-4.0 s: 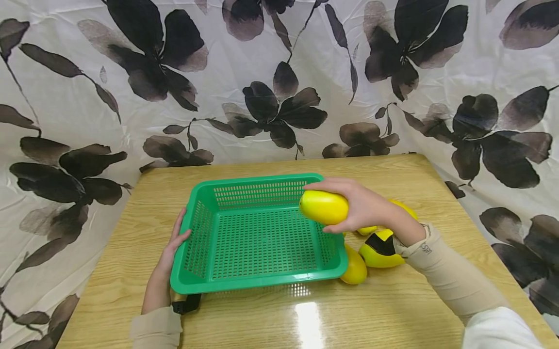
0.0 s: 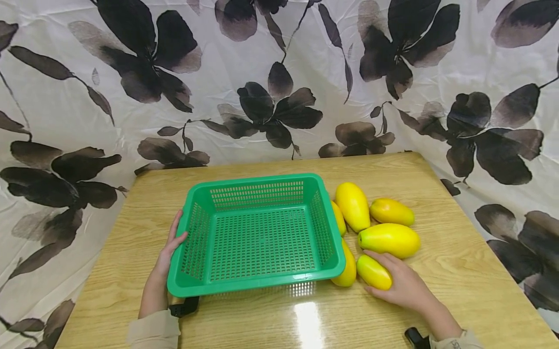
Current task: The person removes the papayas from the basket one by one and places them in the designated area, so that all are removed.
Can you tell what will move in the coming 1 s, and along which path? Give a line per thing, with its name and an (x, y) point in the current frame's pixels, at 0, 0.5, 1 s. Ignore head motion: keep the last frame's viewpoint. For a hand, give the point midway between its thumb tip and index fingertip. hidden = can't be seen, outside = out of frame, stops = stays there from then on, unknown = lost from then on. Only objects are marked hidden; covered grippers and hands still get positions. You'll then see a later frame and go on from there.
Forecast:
left hand: (179, 217) (178, 219) (160, 215)
right hand: (355, 267) (362, 260) (366, 242)

